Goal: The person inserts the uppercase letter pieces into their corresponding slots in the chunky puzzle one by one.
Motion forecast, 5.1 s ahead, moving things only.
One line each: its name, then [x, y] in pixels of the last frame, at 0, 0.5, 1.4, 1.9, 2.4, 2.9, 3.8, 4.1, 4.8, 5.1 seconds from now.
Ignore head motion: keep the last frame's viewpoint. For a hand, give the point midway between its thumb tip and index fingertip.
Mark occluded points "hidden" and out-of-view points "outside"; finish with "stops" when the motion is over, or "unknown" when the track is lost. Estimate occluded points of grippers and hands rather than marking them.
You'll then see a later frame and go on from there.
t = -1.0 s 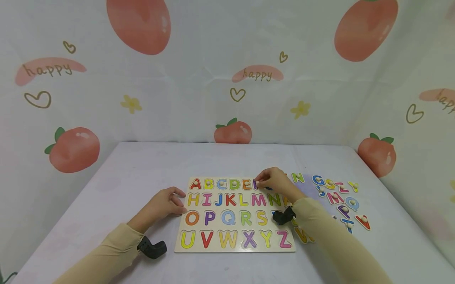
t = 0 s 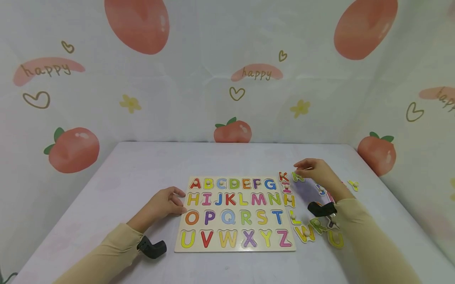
blue letter G piece: [318, 179] [318, 178] [313, 175] [283, 174] [270, 182] stops
right hand: [293, 170] [316, 175] [311, 176] [281, 174] [268, 181] [266, 184] [286, 170] [295, 174] [287, 201] [287, 203]

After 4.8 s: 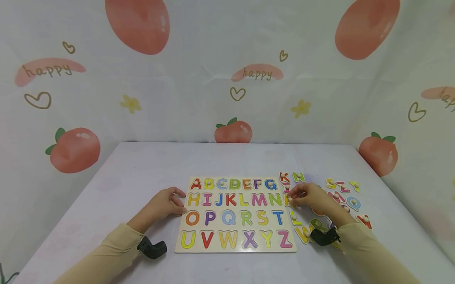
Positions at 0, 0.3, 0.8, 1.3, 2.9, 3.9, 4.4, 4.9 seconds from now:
yellow letter H piece: [289, 200] [289, 200] [288, 190] [255, 183] [191, 199] stops
right hand: [288, 202] [288, 203] [286, 194] [252, 186] [189, 201] [197, 194] [245, 187] [284, 190]

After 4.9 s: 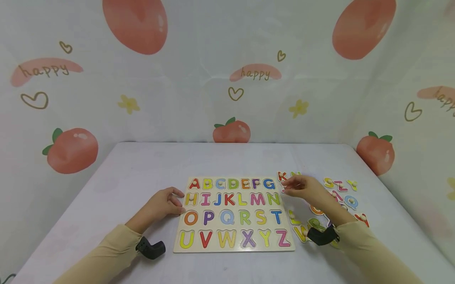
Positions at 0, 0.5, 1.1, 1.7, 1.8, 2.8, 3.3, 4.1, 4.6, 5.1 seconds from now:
pink letter I piece: [284, 188] [284, 188] [285, 188] [267, 176] [254, 175] [206, 198] stops
right hand: [283, 189] [291, 186] [284, 188] [264, 178] [251, 177] [203, 198] [200, 201] [200, 201] [225, 191] [273, 182]

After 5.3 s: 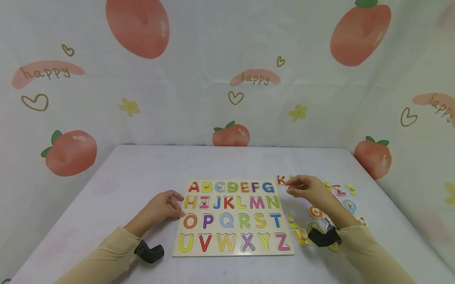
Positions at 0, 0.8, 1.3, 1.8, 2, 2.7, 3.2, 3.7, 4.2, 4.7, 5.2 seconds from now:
blue letter J piece: [318, 193] [318, 193] [318, 193] [319, 193] [319, 193] [290, 182] [236, 188] [219, 202] stops
right hand: [286, 189] [336, 203] [323, 194] [319, 194] [318, 195] [288, 184] [236, 189] [217, 201] [215, 204] [215, 205] [225, 194]

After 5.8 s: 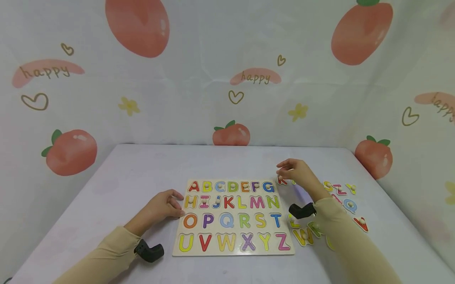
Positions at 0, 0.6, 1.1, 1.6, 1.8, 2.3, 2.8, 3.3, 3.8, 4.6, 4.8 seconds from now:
red letter K piece: [282, 181] [282, 179] [282, 180] [281, 176] [275, 173] [239, 193] [229, 201] stops
right hand: [276, 170] [279, 178] [278, 180] [277, 176] [270, 172] [235, 194] [223, 202] [222, 203] [223, 202] [282, 180] [296, 185]

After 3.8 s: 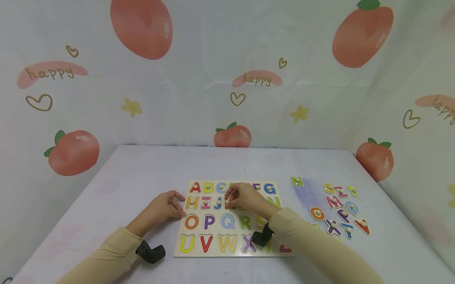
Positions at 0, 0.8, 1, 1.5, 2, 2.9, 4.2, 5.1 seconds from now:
yellow-green letter L piece: [294, 223] [294, 223] [294, 223] [294, 223] [294, 223] [250, 197] [242, 204] [242, 203]
right hand: [224, 203] [283, 181] [297, 186] [291, 220] [291, 225] [246, 198] [237, 205] [284, 185]

